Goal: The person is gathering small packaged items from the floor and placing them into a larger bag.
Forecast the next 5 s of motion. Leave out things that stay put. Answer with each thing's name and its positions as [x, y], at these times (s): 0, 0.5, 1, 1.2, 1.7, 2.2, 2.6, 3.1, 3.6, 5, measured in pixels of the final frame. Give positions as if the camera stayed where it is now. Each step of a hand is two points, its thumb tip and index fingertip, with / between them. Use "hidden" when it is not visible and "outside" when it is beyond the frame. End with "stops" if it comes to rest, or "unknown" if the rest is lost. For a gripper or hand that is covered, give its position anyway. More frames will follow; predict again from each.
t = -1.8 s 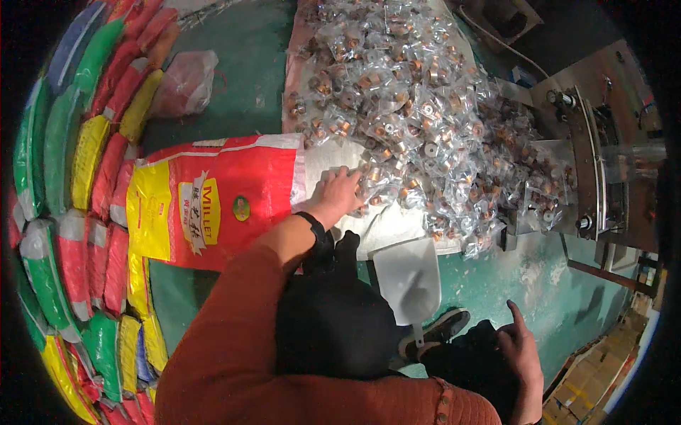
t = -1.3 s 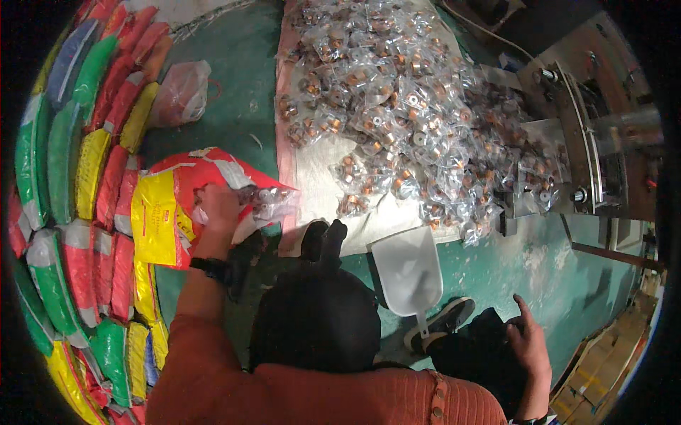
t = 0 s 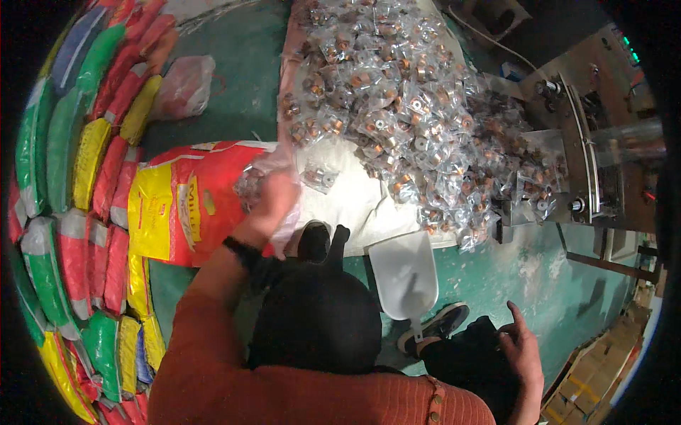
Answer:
handful of clear packets of copper parts: hidden hidden hidden hidden [380, 129] [275, 172] hidden hidden hidden hidden
handful of clear packets of copper parts: hidden hidden hidden hidden hidden [311, 132] [311, 132] [314, 146] [273, 179] hidden
left hand: [293, 185]/[293, 175] [244, 196]/[246, 203] [344, 160]/[351, 130] [405, 132]/[424, 92] [376, 158]/[398, 142] [287, 192]/[283, 179] [323, 157]/[319, 137] [335, 161]/[334, 134] [276, 188]/[271, 178] [405, 168]/[429, 133]
right hand: [505, 339]/[513, 304] [500, 334]/[506, 301] [500, 339]/[508, 305] [497, 335]/[506, 300] [503, 326]/[509, 290] [505, 334]/[510, 300] [500, 330]/[507, 295] [503, 321]/[506, 286] [501, 337]/[509, 302] [497, 340]/[508, 303]

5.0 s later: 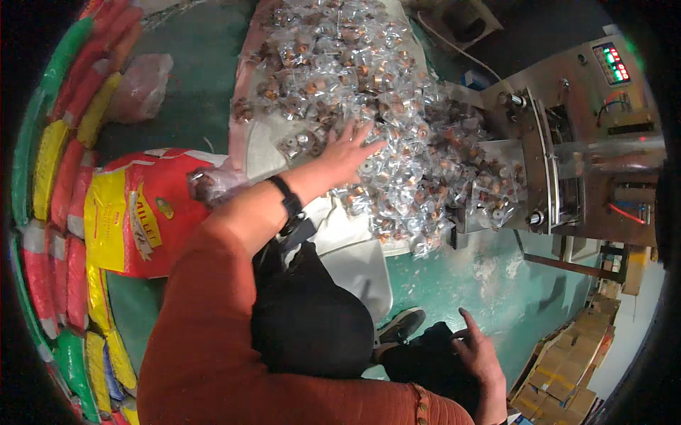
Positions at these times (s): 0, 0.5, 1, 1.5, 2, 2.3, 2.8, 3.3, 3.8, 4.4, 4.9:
handful of clear packets of copper parts: hidden [355, 148] [293, 187] [302, 195] [284, 195] [224, 197] hidden hidden hidden hidden hidden
handful of clear packets of copper parts: hidden hidden hidden hidden hidden hidden [302, 154] [302, 154] [304, 164] [231, 197] [211, 200]
left hand: [357, 178]/[384, 143] [348, 179]/[369, 173] [301, 201]/[312, 192] [297, 213]/[312, 174] [299, 226]/[305, 194] [229, 209]/[221, 192] [277, 209]/[283, 181] [273, 193]/[271, 171] [311, 198]/[330, 171] [224, 195]/[231, 194] [305, 240]/[324, 214]

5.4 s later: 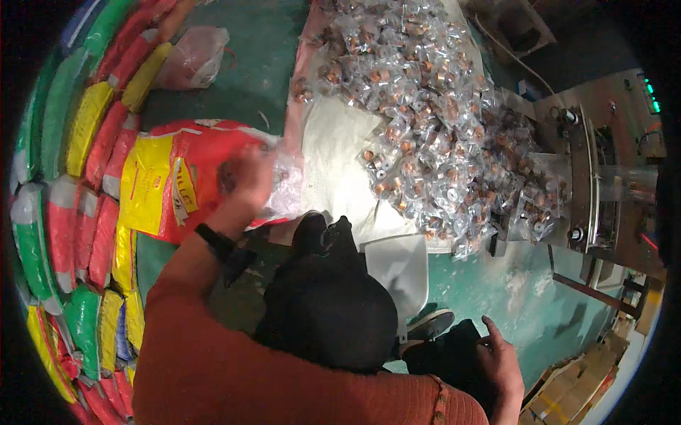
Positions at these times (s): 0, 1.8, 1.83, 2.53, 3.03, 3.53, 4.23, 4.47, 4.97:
red and yellow millet sack: [202, 178] [137, 256] [136, 254] [169, 219] [171, 217] [175, 207] [106, 245] [165, 200] [224, 201]
left hand: [272, 161]/[270, 156] [201, 214]/[203, 208] [187, 205]/[190, 198] [230, 262]/[231, 254] [134, 233]/[113, 215] [120, 207]/[121, 196] unknown
right hand: [480, 352]/[487, 319] [474, 367]/[488, 335] [473, 365]/[487, 333] [469, 351]/[478, 314] [469, 352]/[478, 318] [471, 345]/[482, 319] [462, 361]/[474, 337] [456, 360]/[466, 334] [467, 364]/[474, 333]

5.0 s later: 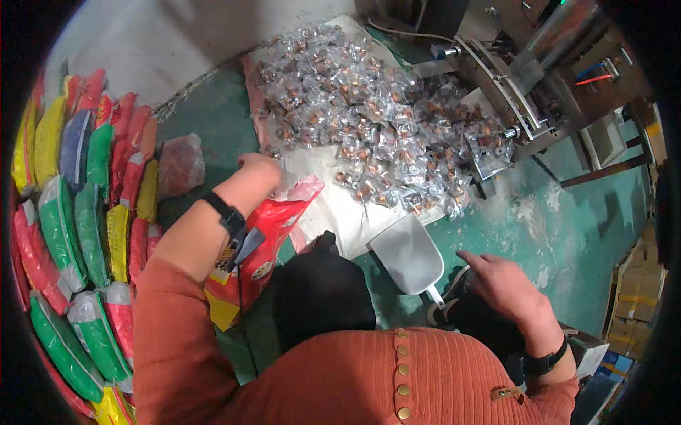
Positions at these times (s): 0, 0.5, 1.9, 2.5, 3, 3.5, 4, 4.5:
red and yellow millet sack: [253, 250] [284, 247] [282, 231] [293, 226] [285, 194] stops
left hand: [268, 191]/[266, 175] [317, 192]/[310, 189] [299, 206]/[296, 196] [351, 226]/[336, 213] [369, 194]/[381, 171] [377, 183]/[387, 176] [329, 198]/[342, 190] [368, 218]/[392, 209]
right hand: [476, 284]/[465, 255] [461, 267]/[447, 244] [465, 273]/[451, 253] [475, 280]/[457, 258] [484, 273]/[467, 248] [488, 264]/[471, 238] [479, 263]/[466, 238] [474, 272]/[460, 243]

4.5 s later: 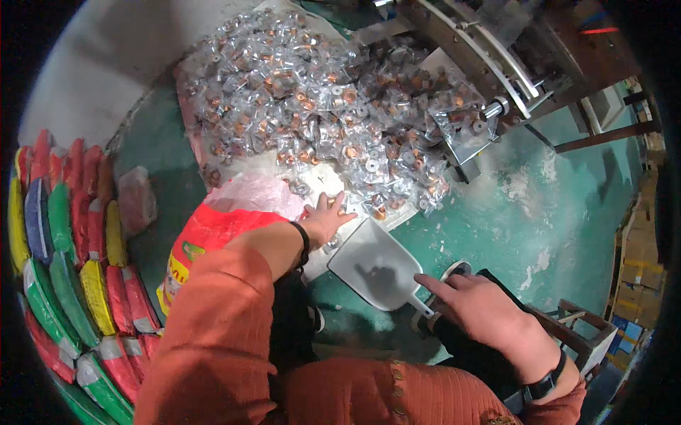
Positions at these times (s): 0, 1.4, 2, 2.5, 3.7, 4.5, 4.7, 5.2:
handful of clear packets of copper parts: hidden [297, 160] [264, 212] hidden hidden hidden hidden hidden
left hand: [325, 229]/[353, 213] [308, 185]/[307, 148] [255, 244]/[260, 230] [361, 183]/[374, 143] [282, 217]/[297, 198] [322, 210]/[341, 196] [317, 195]/[328, 172] [397, 204]/[422, 198]
right hand: [449, 312]/[428, 277] [449, 302]/[425, 265] [458, 316]/[439, 283] [464, 313]/[447, 279] [465, 316]/[449, 283] [461, 315]/[445, 283] [466, 316]/[452, 283] [472, 308]/[455, 275]

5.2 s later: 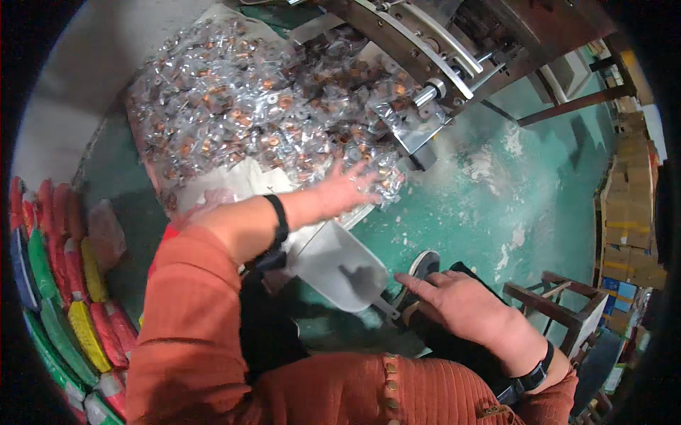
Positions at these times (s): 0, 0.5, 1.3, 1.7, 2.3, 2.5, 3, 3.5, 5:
red and yellow millet sack: [179, 228] [179, 228] [179, 228] [179, 228] [179, 228] [179, 228] [179, 228] [187, 303] [165, 278]
handful of clear packets of copper parts: [381, 186] [369, 173] [259, 190] [246, 212] hidden hidden hidden hidden hidden
handful of clear packets of copper parts: hidden hidden hidden hidden [261, 179] [257, 188] [228, 234] hidden hidden
left hand: [347, 204]/[372, 194] [366, 199]/[374, 193] [278, 200]/[278, 195] [231, 226]/[248, 208] [274, 199]/[277, 170] [262, 205]/[264, 190] [215, 261]/[220, 256] [207, 249]/[204, 243] [284, 199]/[295, 189]
right hand: [431, 306]/[406, 275] [457, 288]/[440, 256] [417, 312]/[392, 282] [416, 321]/[394, 295] [406, 308]/[373, 281] [412, 311]/[380, 284] [417, 328]/[393, 300] [413, 323]/[392, 294] [411, 311]/[387, 280]

